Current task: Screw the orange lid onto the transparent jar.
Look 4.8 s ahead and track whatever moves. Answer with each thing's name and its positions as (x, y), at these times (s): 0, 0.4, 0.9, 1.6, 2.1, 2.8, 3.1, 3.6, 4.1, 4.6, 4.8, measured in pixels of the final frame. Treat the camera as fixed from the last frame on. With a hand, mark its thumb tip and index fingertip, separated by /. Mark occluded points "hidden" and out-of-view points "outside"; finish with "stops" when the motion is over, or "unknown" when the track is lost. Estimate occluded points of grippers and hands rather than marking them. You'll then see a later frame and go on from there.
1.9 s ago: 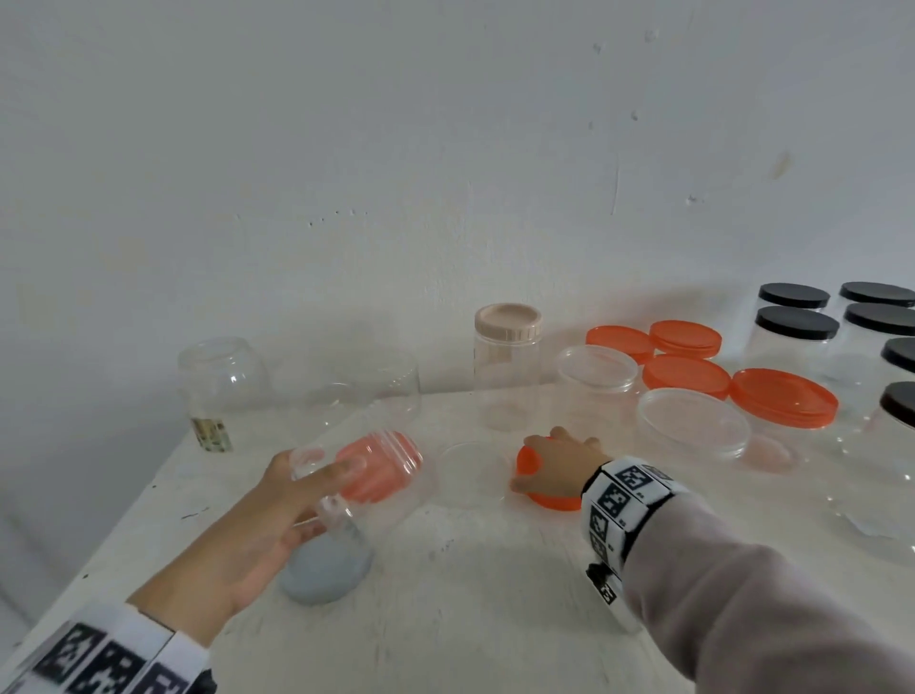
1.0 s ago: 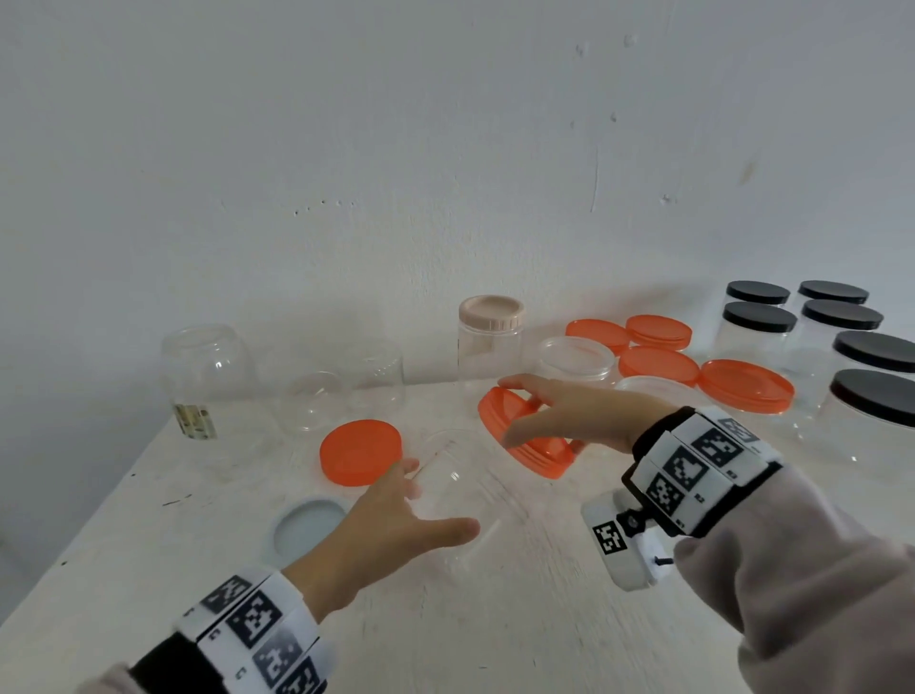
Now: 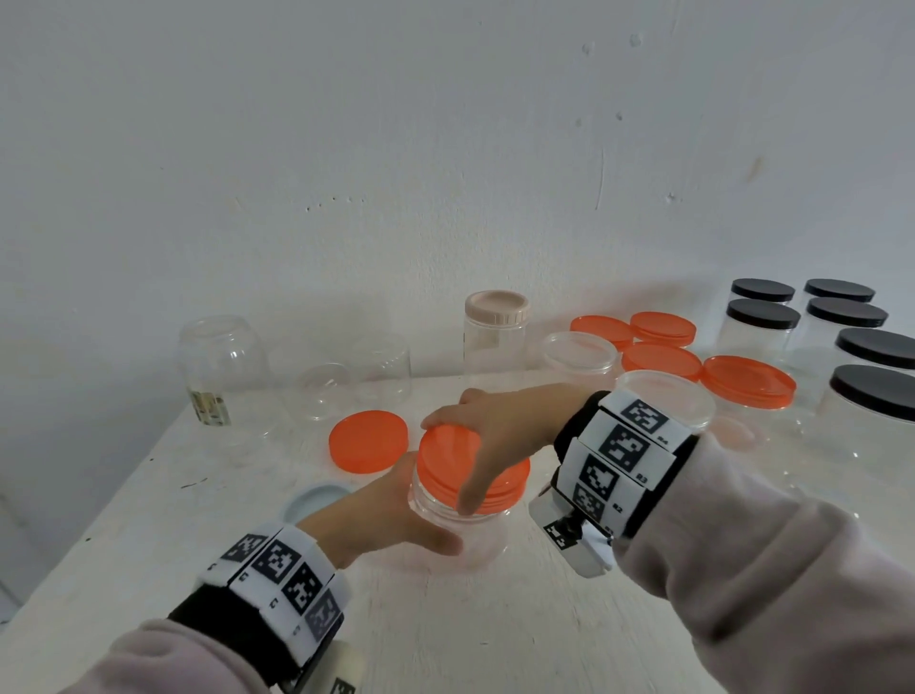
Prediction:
transparent plastic jar: (460, 522) (462, 526) (467, 526) (470, 527) (471, 529) (476, 528) stops
left hand: (462, 551)/(473, 460) (470, 545)/(446, 445) (476, 545)/(450, 450) (479, 543)/(456, 443) (480, 543)/(452, 455) (484, 546)/(456, 449) (485, 545)/(457, 449) (486, 544)/(458, 454) stops
right hand: (456, 511)/(419, 426) (461, 524)/(409, 439) (454, 526)/(422, 441) (499, 514)/(418, 458) (443, 523)/(436, 437) (482, 525)/(425, 449) (484, 526)/(425, 451) (446, 521)/(438, 438) (449, 521)/(440, 440) (433, 507)/(462, 436) (463, 527)/(441, 431)

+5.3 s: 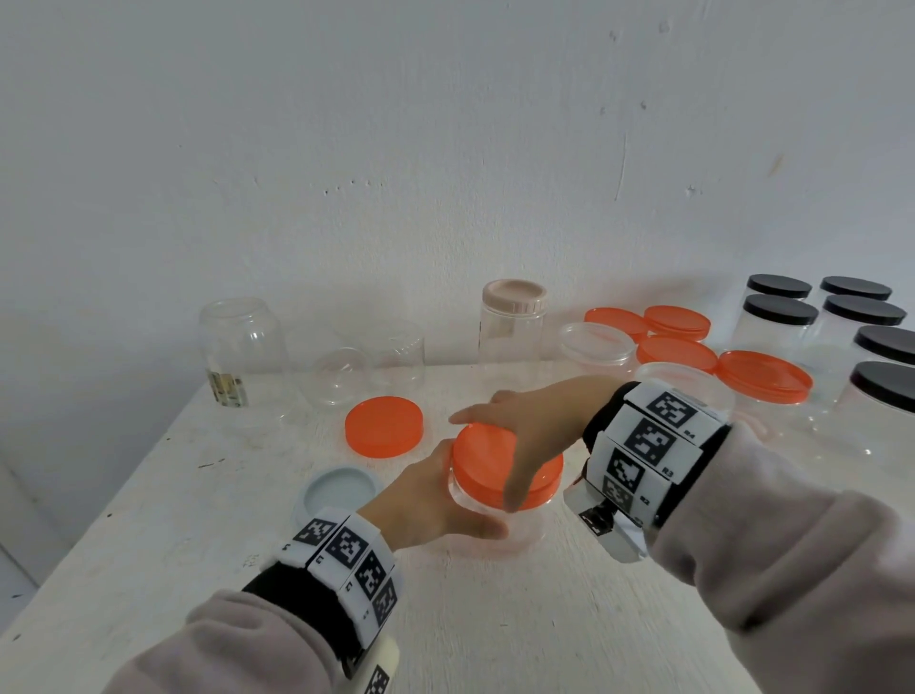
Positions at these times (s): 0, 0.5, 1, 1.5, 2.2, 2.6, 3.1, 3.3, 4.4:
right hand: (497, 515)/(454, 420) (475, 503)/(455, 429) (460, 480)/(471, 421) (466, 473)/(482, 420) (498, 515)/(455, 427) (491, 514)/(456, 428) (488, 511)/(454, 430) (462, 493)/(475, 423) (488, 518)/(457, 424)

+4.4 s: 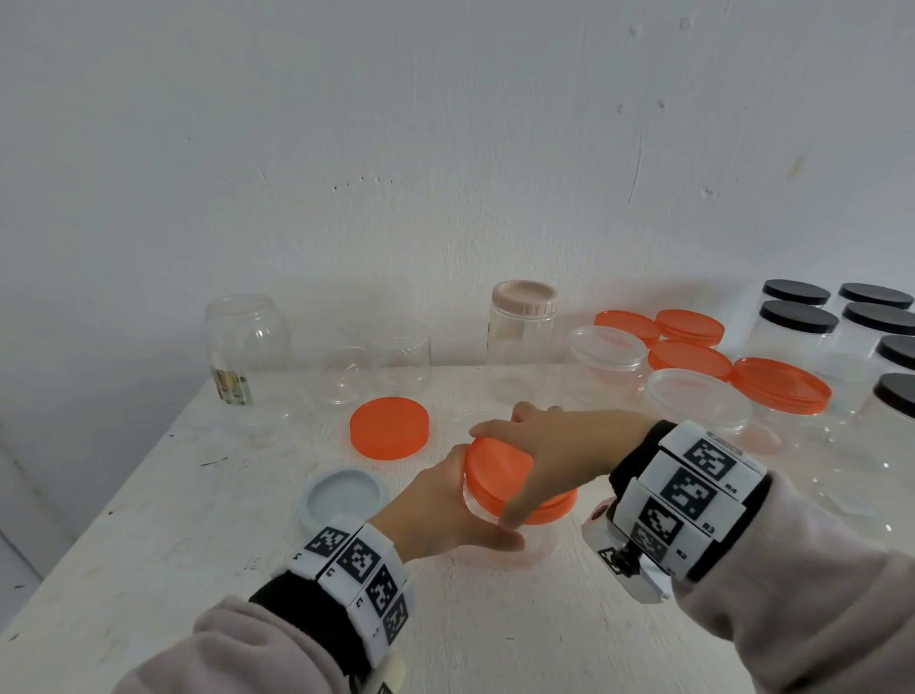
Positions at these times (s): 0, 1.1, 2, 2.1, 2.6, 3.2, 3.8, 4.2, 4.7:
transparent plastic jar: (513, 529) (515, 521) (613, 480) (620, 482) (592, 455) (599, 448) (599, 448) (599, 448) hidden
orange lid: (520, 479) (520, 468) (624, 440) (630, 442) (601, 410) stops
transparent plastic jar: (402, 359) (402, 359) (412, 344) (415, 342) (416, 305) (380, 376) (330, 435) (328, 445) (420, 451)
orange lid: (390, 428) (390, 428) (390, 428) (390, 428) (390, 428) (390, 428) (387, 423) (390, 430) (461, 367)
left hand: (524, 541)/(490, 444) (452, 451)/(465, 408) (434, 347)/(401, 317) (437, 339)/(400, 305) (409, 270)/(374, 240) (348, 326)/(352, 344) (316, 430)/(281, 428) (309, 443)/(304, 452) (415, 473)/(396, 451)
right hand: (496, 527)/(464, 429) (476, 513)/(483, 421) (587, 492)/(586, 386) (593, 490)/(590, 391) (567, 434)/(577, 388) (452, 449)/(463, 404) (385, 453)/(402, 406) (373, 451)/(397, 400) (422, 372)/(466, 352)

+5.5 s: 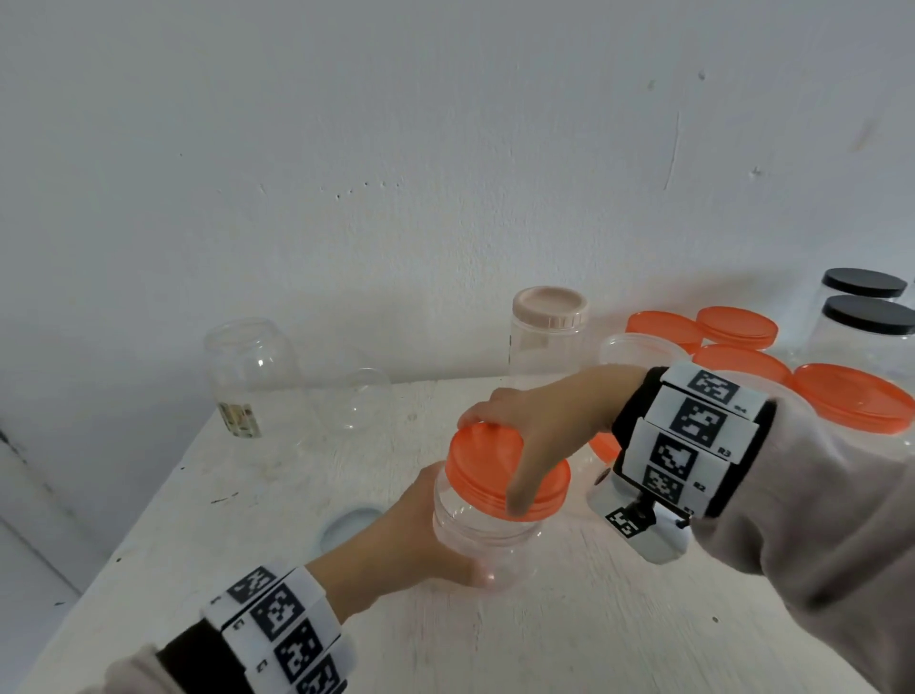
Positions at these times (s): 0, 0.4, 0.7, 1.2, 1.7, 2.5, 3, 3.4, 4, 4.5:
transparent plastic jar: (489, 529) (496, 539) (498, 545) stops
orange lid: (508, 469) (501, 487) (503, 496) stops
left hand: (495, 574)/(493, 495) (511, 573)/(480, 452) stops
right hand: (499, 511)/(455, 427) (507, 532)/(442, 442) (504, 543)/(447, 449) (493, 550)/(443, 454) (492, 556)/(445, 455) (501, 553)/(445, 448) (501, 556)/(447, 449) (483, 544)/(462, 446) (492, 557)/(445, 448) (497, 558)/(441, 454)

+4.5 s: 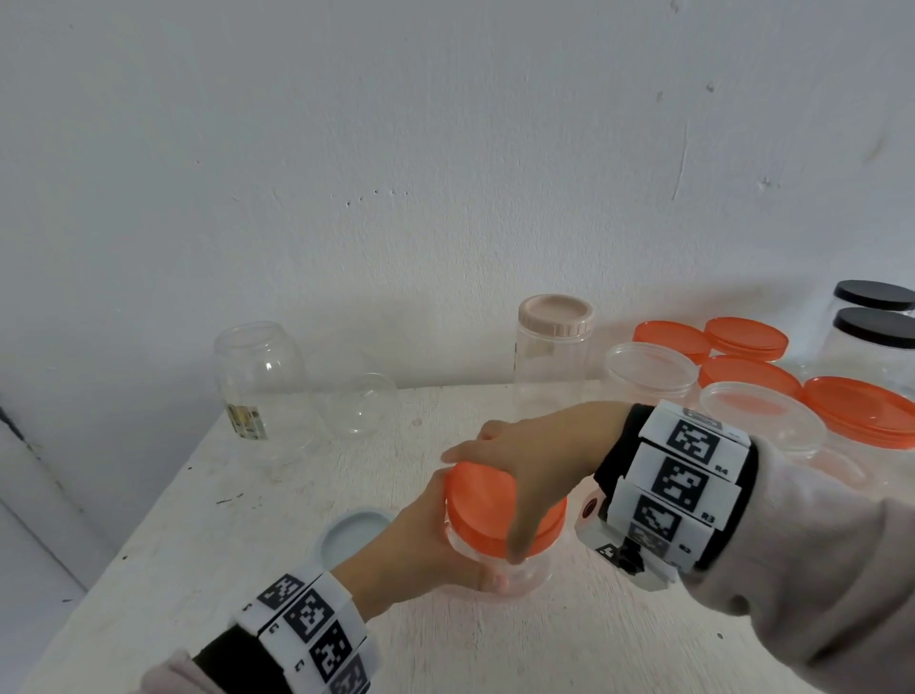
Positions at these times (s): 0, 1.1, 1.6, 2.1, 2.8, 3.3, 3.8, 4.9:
transparent plastic jar: (502, 557) (500, 556) (500, 556) (501, 556) (499, 555) (503, 559) (554, 579) (526, 507)
orange lid: (506, 507) (505, 505) (504, 505) (506, 506) (503, 506) (508, 508) (564, 520) (528, 456)
left hand: (510, 581)/(480, 462) (510, 579)/(476, 465) (513, 580)/(478, 464) (510, 578)/(474, 465) (510, 584)/(478, 471) (512, 594)/(489, 478) (515, 475)/(506, 431) (424, 441)/(396, 380)
right hand: (497, 566)/(443, 460) (480, 561)/(460, 457) (466, 558)/(465, 456) (470, 570)/(460, 459) (450, 543)/(482, 443) (450, 533)/(496, 447) (526, 581)/(523, 459) (486, 494)/(501, 419)

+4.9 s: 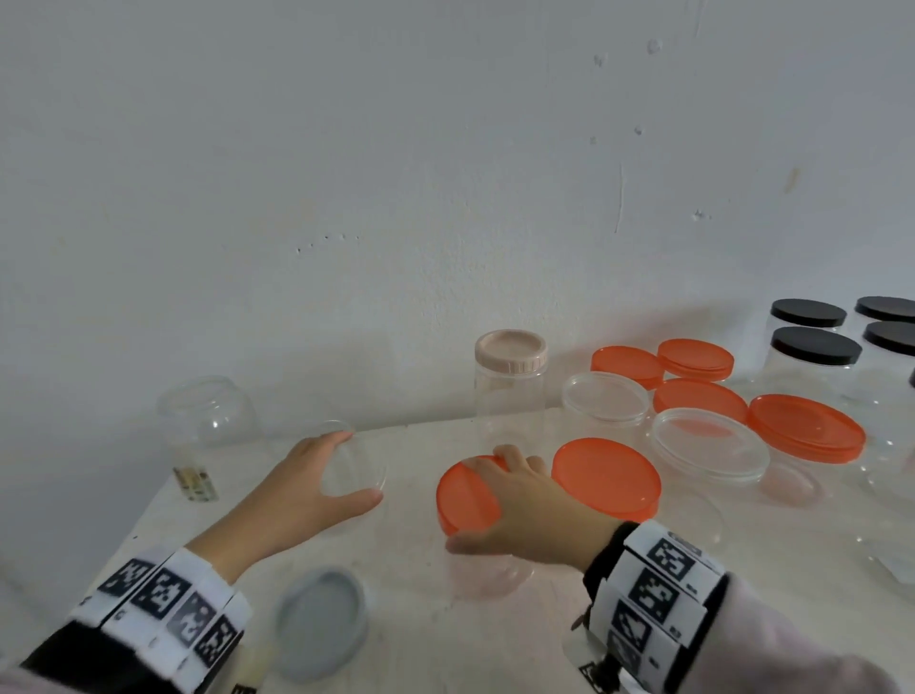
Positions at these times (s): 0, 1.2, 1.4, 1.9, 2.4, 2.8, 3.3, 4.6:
transparent plastic jar: (489, 551) (495, 498) (495, 498) (495, 498) (495, 498) (495, 498) (495, 498) hidden
orange lid: (486, 499) (484, 457) stops
clear plastic lid: (343, 465) (119, 589) (131, 586) (178, 557) (261, 526) (383, 547) (443, 559) (430, 583)
tall transparent plastic jar: (312, 415) (312, 430) (317, 450) (329, 473) (417, 576) (447, 611) (443, 630) (424, 655)
left hand: (379, 494)/(352, 428) (108, 626)/(170, 523) (118, 623)/(178, 521) (180, 557)/(220, 486) (285, 526)/(303, 456) (397, 595)/(389, 467) (475, 618)/(443, 478) (451, 680)/(425, 530)
right hand: (444, 545)/(459, 461) (280, 454)/(342, 426) (299, 475)/(351, 446) (313, 485)/(377, 495) (414, 656)/(448, 540) outside/(472, 527) (450, 687)/(457, 529) (430, 669)/(363, 545)

